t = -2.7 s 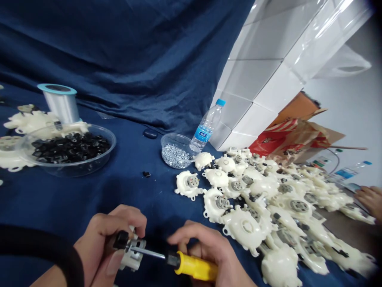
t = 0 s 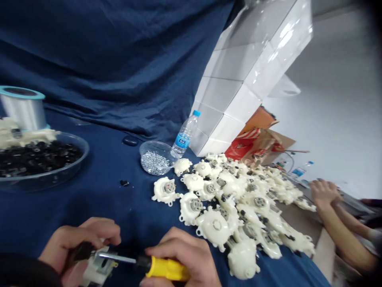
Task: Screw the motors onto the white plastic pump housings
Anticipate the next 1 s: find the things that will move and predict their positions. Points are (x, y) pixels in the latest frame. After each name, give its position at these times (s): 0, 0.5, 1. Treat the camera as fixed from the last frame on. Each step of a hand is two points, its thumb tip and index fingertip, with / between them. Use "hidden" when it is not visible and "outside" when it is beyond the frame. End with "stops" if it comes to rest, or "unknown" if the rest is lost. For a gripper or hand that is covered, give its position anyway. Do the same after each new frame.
yellow-handled screwdriver: (152, 265) (157, 252) (162, 238)
white plastic pump housing with motor: hidden (101, 259) (103, 270)
small black plastic fitting: hidden (93, 240) (128, 271)

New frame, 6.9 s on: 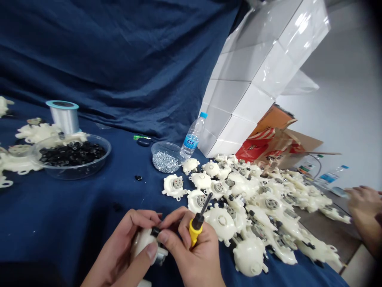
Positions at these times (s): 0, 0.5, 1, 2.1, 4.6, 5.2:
yellow-handled screwdriver: (196, 226) (181, 222) (184, 218) (181, 209) (171, 218) (171, 219)
white plastic pump housing with motor: (149, 249) (149, 248) (148, 247) (137, 211) stops
small black plastic fitting: (156, 232) (151, 233) (145, 227) (144, 194) (132, 196) (132, 197)
right hand: (159, 233)/(186, 248) (156, 236)/(177, 243) (189, 215)/(177, 237) (180, 210)/(176, 207) (166, 225)/(165, 210) (163, 228)/(171, 220)

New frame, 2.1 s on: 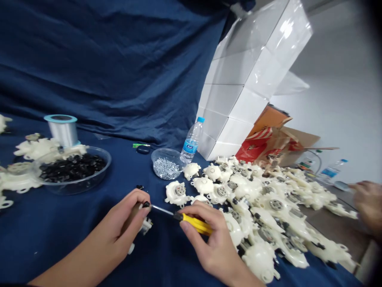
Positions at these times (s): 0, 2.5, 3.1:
yellow-handled screwdriver: (185, 218) (175, 229) (175, 230)
small black plastic fitting: (146, 205) (134, 208) (134, 210)
left hand: (148, 204)/(148, 211) (136, 206)/(142, 210) (137, 206)/(144, 211)
right hand: (184, 219)/(179, 216) (171, 236)/(169, 220) (167, 240)/(175, 230)

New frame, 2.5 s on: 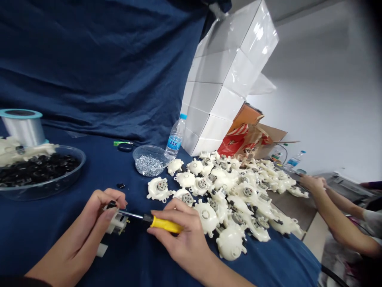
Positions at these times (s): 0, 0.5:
right hand: (150, 228)/(149, 213) (147, 232)/(155, 222)

